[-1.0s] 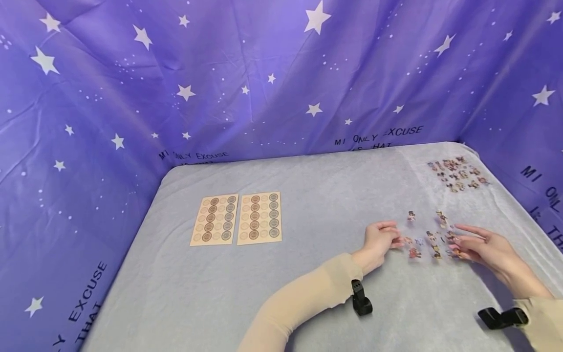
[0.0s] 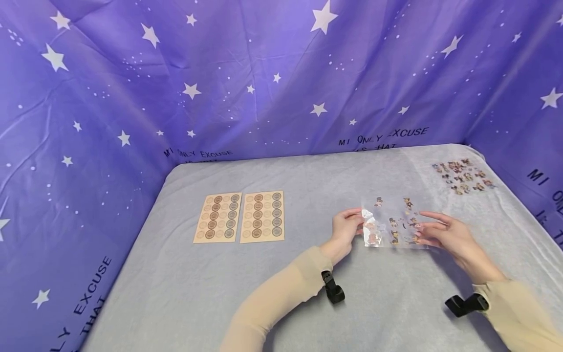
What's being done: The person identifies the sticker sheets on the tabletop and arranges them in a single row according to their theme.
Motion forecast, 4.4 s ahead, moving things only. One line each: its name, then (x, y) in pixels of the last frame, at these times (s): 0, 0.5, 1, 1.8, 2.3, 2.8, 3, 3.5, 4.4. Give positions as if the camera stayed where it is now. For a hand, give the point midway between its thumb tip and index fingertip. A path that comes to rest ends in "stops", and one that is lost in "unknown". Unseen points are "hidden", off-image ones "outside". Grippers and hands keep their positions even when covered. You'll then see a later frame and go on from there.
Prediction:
clear sheet with sparse cartoon stickers: (394, 221) (377, 218) (359, 217) (335, 215) (324, 214) (316, 213) stops
left hand: (370, 216) (352, 213) (336, 212) (313, 210) (303, 211) (296, 209) stops
right hand: (426, 223) (408, 220) (388, 217) (361, 214) (350, 214) (342, 211) (340, 211) (338, 213) (344, 213)

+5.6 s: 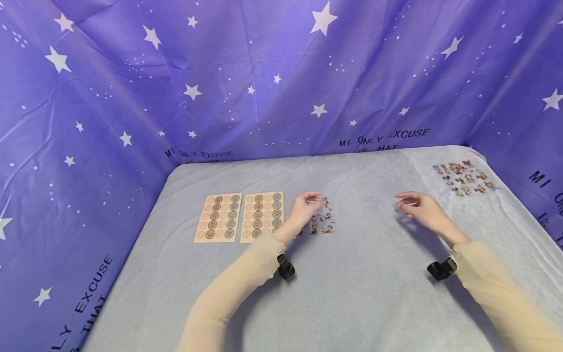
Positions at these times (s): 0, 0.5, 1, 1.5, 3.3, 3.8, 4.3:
clear sheet with dense cartoon stickers: (464, 177) (464, 177) (464, 177) (464, 177) (468, 176) (457, 181) (445, 186)
left hand: (326, 198) (349, 198) (374, 196) (395, 195) (415, 204) (415, 200) (414, 199)
right hand: (404, 200) (429, 196) (448, 190) (471, 180) (496, 186) unknown

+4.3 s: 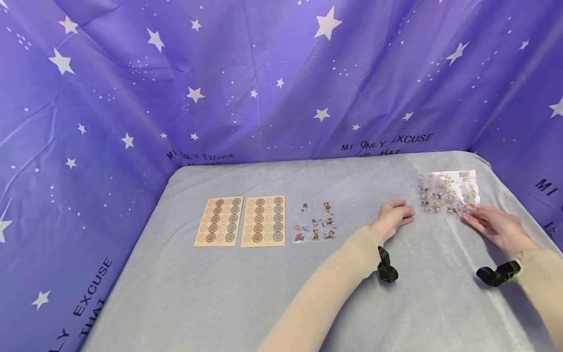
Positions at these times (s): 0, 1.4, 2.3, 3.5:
clear sheet with dense cartoon stickers: (449, 193) (405, 203) (378, 212) (366, 218)
left hand: (417, 205) (393, 214) (365, 225) (354, 229)
right hand: (479, 210) (442, 220) (413, 225) (401, 228)

